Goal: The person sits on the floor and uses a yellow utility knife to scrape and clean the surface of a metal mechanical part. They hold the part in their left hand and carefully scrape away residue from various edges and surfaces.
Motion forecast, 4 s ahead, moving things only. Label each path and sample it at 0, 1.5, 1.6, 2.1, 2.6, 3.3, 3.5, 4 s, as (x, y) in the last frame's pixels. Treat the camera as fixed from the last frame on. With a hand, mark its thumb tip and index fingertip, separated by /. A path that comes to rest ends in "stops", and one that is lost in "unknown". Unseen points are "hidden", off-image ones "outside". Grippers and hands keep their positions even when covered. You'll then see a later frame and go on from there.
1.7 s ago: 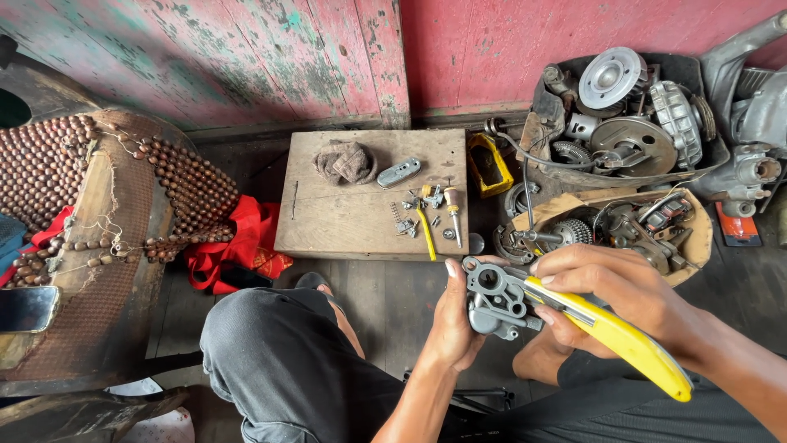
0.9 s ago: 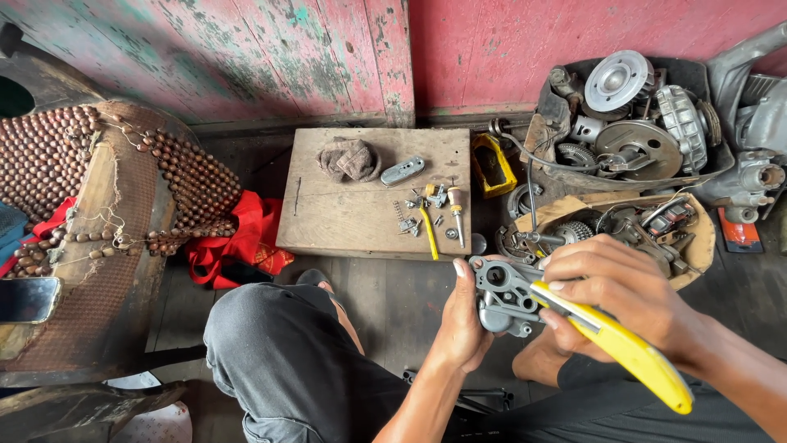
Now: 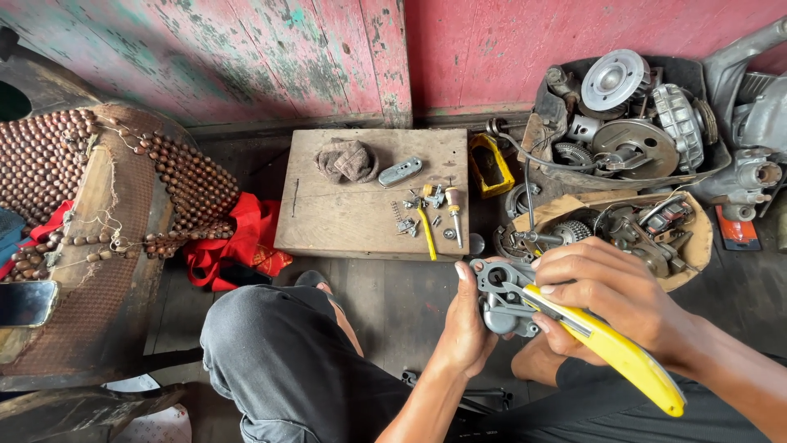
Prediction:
yellow and gray utility knife: (606, 342) (607, 336) (610, 333) (610, 340) (618, 331) (664, 294) (655, 289) (638, 281)
left hand: (459, 263)/(517, 274) (452, 264)/(511, 258) (455, 266)/(511, 259) (459, 270)/(509, 258) (458, 271)/(503, 256) (449, 272)/(506, 255) (446, 272)/(508, 258) (454, 264)/(518, 266)
right hand: (536, 320)/(554, 300) (540, 315)/(552, 292) (543, 311)/(555, 290) (541, 315)/(557, 298) (545, 308)/(563, 295) (587, 277)/(596, 252) (576, 291)/(572, 256) (574, 305)/(556, 265)

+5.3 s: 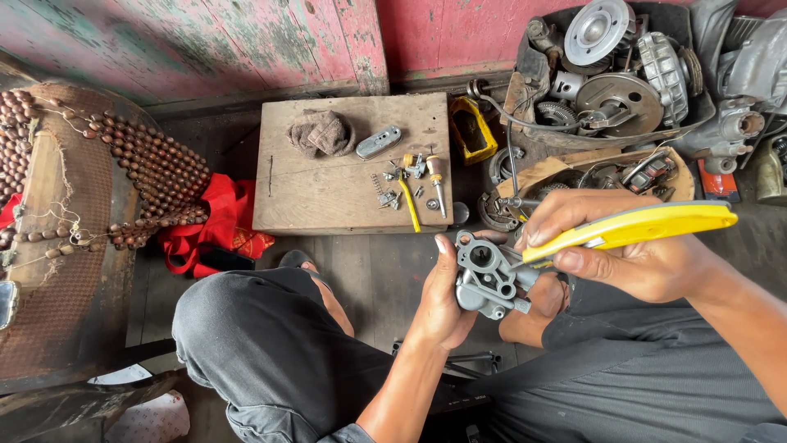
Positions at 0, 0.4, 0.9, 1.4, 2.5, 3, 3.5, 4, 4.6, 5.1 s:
yellow and gray utility knife: (625, 228) (621, 235) (624, 238) (633, 266) (660, 257) (636, 263) (646, 269) (642, 265) (636, 275) (620, 292)
left hand: (440, 236)/(504, 241) (436, 234)/(500, 238) (431, 242)/(492, 244) (433, 246)/(493, 240) (432, 241)/(486, 230) (431, 266)/(478, 223) (438, 269)/(483, 225) (436, 263)/(488, 226) (427, 249)/(491, 228) (429, 244)/(494, 231)
right hand: (559, 261)/(537, 239) (554, 263)/(529, 242) (553, 260)/(528, 238) (547, 272)/(531, 253) (563, 255)/(553, 246) (543, 267)/(539, 244) (543, 265)/(547, 247) (548, 272)/(546, 233) (537, 277)/(543, 246) (528, 285)/(529, 254)

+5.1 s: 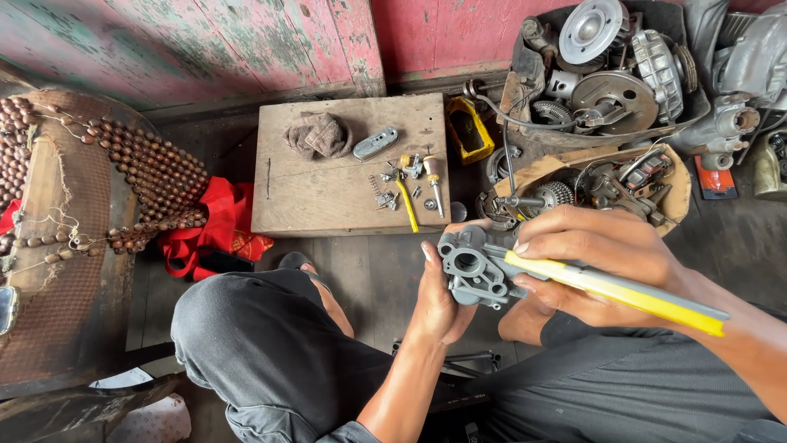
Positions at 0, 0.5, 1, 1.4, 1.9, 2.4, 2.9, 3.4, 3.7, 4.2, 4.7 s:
yellow and gray utility knife: (611, 288) (609, 293) (606, 290) (632, 258) (606, 294) (642, 267) (641, 291) (607, 312) (612, 312) (608, 312) (638, 248)
right hand: (521, 282)/(522, 251) (520, 284)/(521, 258) (522, 281)/(521, 252) (537, 268)/(536, 242) (527, 285)/(525, 257) (540, 290)/(533, 265) (539, 297)/(538, 265) (520, 300)/(521, 269) (520, 297)/(525, 269) (517, 299)/(525, 268) (543, 281)/(542, 240)

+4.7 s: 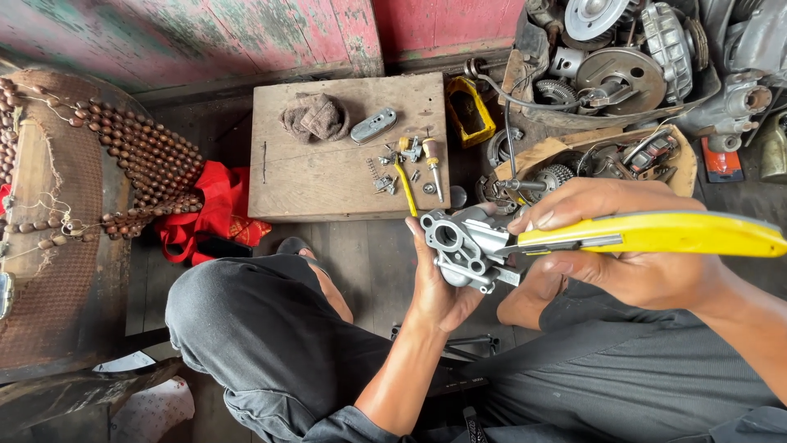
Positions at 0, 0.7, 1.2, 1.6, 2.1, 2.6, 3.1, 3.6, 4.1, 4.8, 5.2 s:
gray metal carburetor body: (466, 250) (470, 248) (472, 242) (460, 239) (456, 242) (457, 243) (456, 238) (457, 236) (458, 236) (462, 236) (462, 231)
yellow and gray utility knife: (646, 233) (643, 256) (629, 259) (642, 245) (630, 279) (611, 293) (622, 270) (630, 249) (634, 243) (633, 246) (611, 249)
left hand: (410, 221)/(494, 209) (420, 216)/(506, 214) (423, 215)/(505, 212) (402, 215)/(485, 202) (397, 219)/(482, 202) (397, 221)/(482, 200) (393, 221)/(475, 194) (399, 216)/(475, 194) (400, 217)/(477, 197) (402, 218)/(476, 196) (406, 215)/(487, 195)
right hand: (545, 267)/(544, 225) (538, 272)/(539, 236) (530, 263)/(531, 228) (541, 251)/(542, 220) (530, 286)/(525, 255) (520, 297)/(519, 259) (528, 279)/(526, 245) (534, 271)/(534, 237) (549, 273)/(545, 237) (541, 276)/(536, 236) (525, 263)/(524, 227)

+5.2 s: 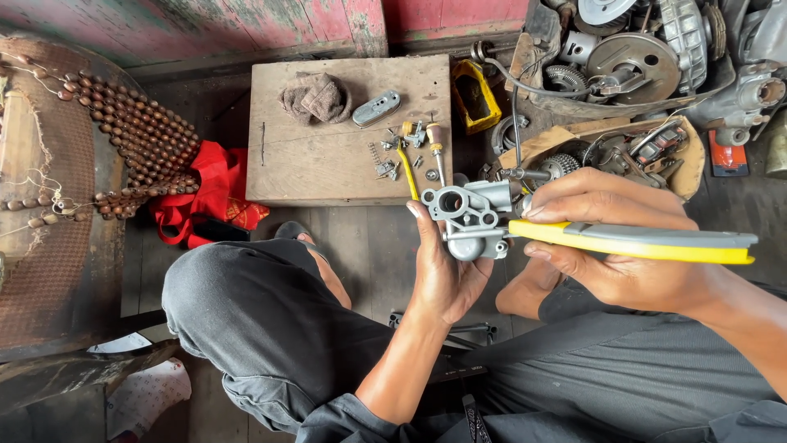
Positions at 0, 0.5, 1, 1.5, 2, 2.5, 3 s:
gray metal carburetor body: (470, 219) (477, 214) (477, 217) (481, 220) (488, 223) stops
yellow and gray utility knife: (628, 241) (610, 256) (667, 240) (631, 242) (650, 238) (647, 255) (629, 260)
left hand: (412, 202)/(496, 182) (424, 213)/(482, 184) (423, 213)/(486, 191) (426, 213)/(491, 196) (435, 212)/(498, 205) stops
right hand: (537, 253)/(538, 217) (528, 256)/(520, 228) (557, 221)/(561, 203) (540, 254)/(540, 221) (551, 248)/(552, 216) (545, 257)/(543, 230) (540, 264)/(539, 238)

